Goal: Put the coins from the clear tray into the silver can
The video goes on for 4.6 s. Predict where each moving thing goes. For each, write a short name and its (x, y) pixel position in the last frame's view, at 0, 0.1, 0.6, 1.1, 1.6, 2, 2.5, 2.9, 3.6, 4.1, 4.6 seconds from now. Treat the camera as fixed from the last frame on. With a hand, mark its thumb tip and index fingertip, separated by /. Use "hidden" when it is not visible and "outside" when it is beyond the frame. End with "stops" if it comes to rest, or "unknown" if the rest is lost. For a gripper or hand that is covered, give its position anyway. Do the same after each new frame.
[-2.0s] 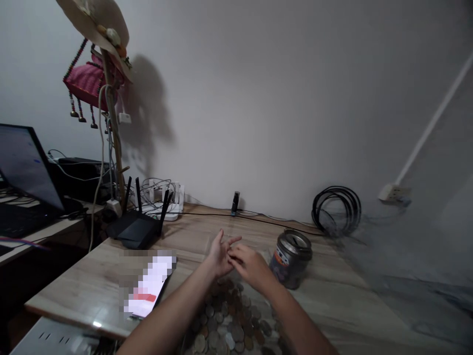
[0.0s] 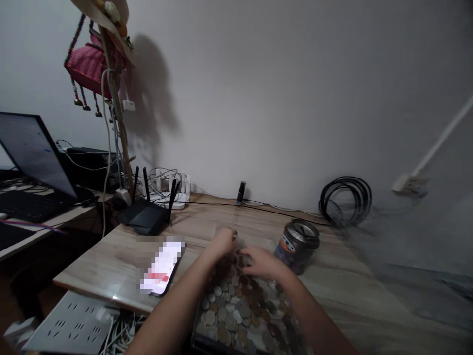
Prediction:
handful of coins: hidden hidden hidden hidden hidden hidden hidden (224, 284) (237, 250) stops
silver coin: hidden hidden hidden hidden hidden hidden hidden hidden hidden (252, 247) (308, 224)
left hand: (234, 240)/(238, 235) (232, 233)/(236, 229) (232, 234)/(235, 232) (220, 340)/(228, 328) (214, 345)/(224, 345) (218, 345)/(226, 347) (219, 334)/(225, 335) (233, 277)/(234, 277) (250, 239)/(246, 243) (247, 239)/(250, 251) (253, 249)/(254, 248)
right hand: (243, 275)/(238, 264) (233, 300)/(225, 265) (227, 310)/(222, 297) (233, 348)/(223, 316) outside/(235, 347) outside/(233, 350) outside/(236, 352) (233, 318)/(241, 320) (240, 244)/(239, 244) (249, 250)/(246, 248) (312, 226)/(312, 228)

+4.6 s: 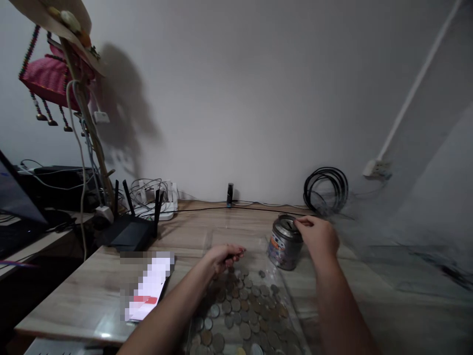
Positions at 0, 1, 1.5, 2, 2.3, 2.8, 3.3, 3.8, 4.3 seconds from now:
silver coin: hidden hidden (242, 243) (291, 221) hidden hidden hidden hidden hidden
brass coin: hidden hidden hidden hidden (242, 249) (286, 217) hidden hidden hidden
left hand: (243, 253)/(245, 252) (241, 254)/(245, 250) (241, 244)/(241, 247) (240, 254)/(243, 247) (241, 248)/(243, 245) (237, 253)/(245, 249) (236, 253)/(243, 247) (236, 252)/(243, 246) (231, 237)/(244, 248)
right hand: (298, 221)/(298, 223) (297, 221)/(296, 220) (242, 244)/(237, 243) (295, 221)/(293, 219) (258, 231)/(255, 230) (286, 219)/(280, 213) (292, 221)/(290, 219) (290, 216)/(289, 213) (238, 255)/(235, 254)

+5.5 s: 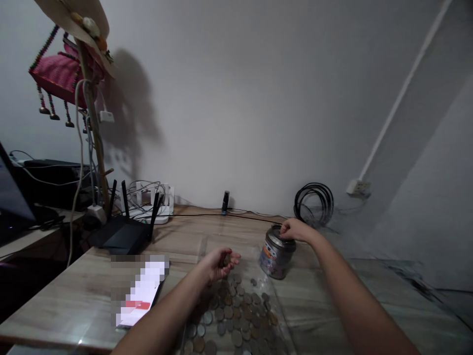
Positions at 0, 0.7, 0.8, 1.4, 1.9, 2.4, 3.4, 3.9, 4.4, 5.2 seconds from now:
coin: hidden hidden hidden (234, 244) (280, 229) hidden hidden hidden hidden hidden
brass coin: hidden hidden hidden hidden hidden (236, 255) (281, 229) hidden hidden hidden
left hand: (232, 250)/(238, 255) (221, 241)/(234, 249) (216, 239)/(231, 246) (227, 253)/(233, 250) (231, 246)/(237, 250) (235, 251)/(240, 257) (225, 240)/(236, 249) (224, 240)/(237, 252) (229, 245)/(240, 254) (221, 236)/(235, 245)
right hand: (281, 236)/(281, 237) (262, 225)/(261, 226) (230, 249)/(229, 248) (240, 240)/(236, 242) (282, 228)/(282, 227) (285, 234)/(288, 233) (283, 229)/(283, 230) (228, 262)/(227, 261) (284, 226)/(286, 231) (253, 237)/(250, 236)

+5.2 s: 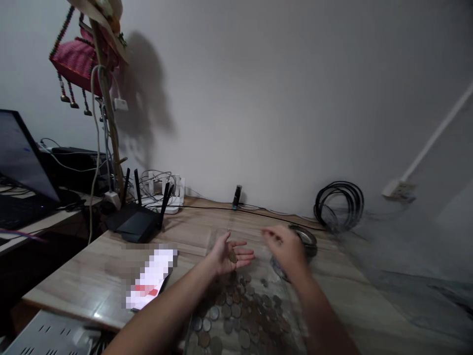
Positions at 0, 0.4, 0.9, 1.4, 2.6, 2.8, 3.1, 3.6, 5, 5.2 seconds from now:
handful of coins: hidden hidden hidden hidden hidden hidden hidden hidden (222, 294) (216, 304)
left hand: (231, 232)/(246, 243) (232, 233)/(245, 243) (232, 236)/(238, 238) (240, 315)/(241, 320) (256, 349)/(248, 344) (256, 347)/(247, 340) (254, 347)/(246, 337) (254, 344)/(246, 339) (223, 276)/(227, 277) (224, 285)/(225, 281)
right hand: (268, 237)/(263, 236) (276, 233)/(272, 234) (291, 233)/(291, 236) (243, 324)/(234, 298) outside unknown

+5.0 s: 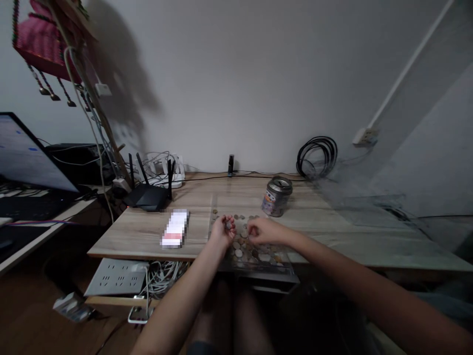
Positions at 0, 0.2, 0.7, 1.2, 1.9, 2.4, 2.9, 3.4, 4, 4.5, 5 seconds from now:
handful of coins: (228, 227) (225, 232) (234, 237) (235, 237) (239, 239) (234, 237) (233, 238) hidden hidden hidden hidden
left hand: (227, 217)/(230, 216) (229, 221)/(229, 218) (237, 229)/(241, 226) (234, 229)/(238, 226) (239, 229)/(247, 228) (236, 228)/(236, 226) (234, 228)/(236, 227) (251, 228)/(243, 231) (255, 222)/(249, 227) (251, 230)/(242, 229) (253, 228)/(244, 232)
right hand: (251, 241)/(249, 236) (262, 265)/(249, 256) (254, 245)/(256, 244) (279, 263)/(267, 263) (253, 231)/(250, 231) (260, 235)/(256, 231) (264, 241)/(258, 235) (254, 233)/(250, 227) (254, 236)/(248, 230) (284, 175)/(285, 175) (275, 178)/(279, 176)

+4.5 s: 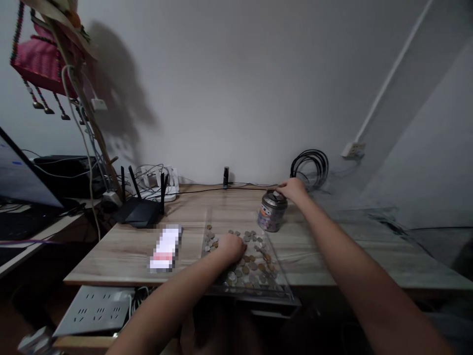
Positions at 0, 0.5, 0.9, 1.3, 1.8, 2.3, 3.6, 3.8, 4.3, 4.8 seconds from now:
coin: hidden hidden hidden hidden hidden hidden hidden (260, 194) (282, 191) hidden
left hand: (247, 248)/(237, 248) (249, 246)/(239, 251) (247, 247)/(237, 251) (244, 250)/(241, 254) (246, 243)/(238, 244) (245, 238)/(243, 242) (239, 204)/(242, 201) (237, 209)/(241, 209) (233, 208)/(235, 207) (233, 207)/(234, 207)
right hand: (278, 190)/(279, 189) (270, 192)/(274, 190) (273, 194)/(279, 193) (251, 226)/(251, 225) (247, 241)/(245, 237) (268, 198)/(267, 197) (240, 204)/(237, 207) (260, 194)/(257, 194) (283, 192)/(281, 193) (280, 194)/(278, 195)

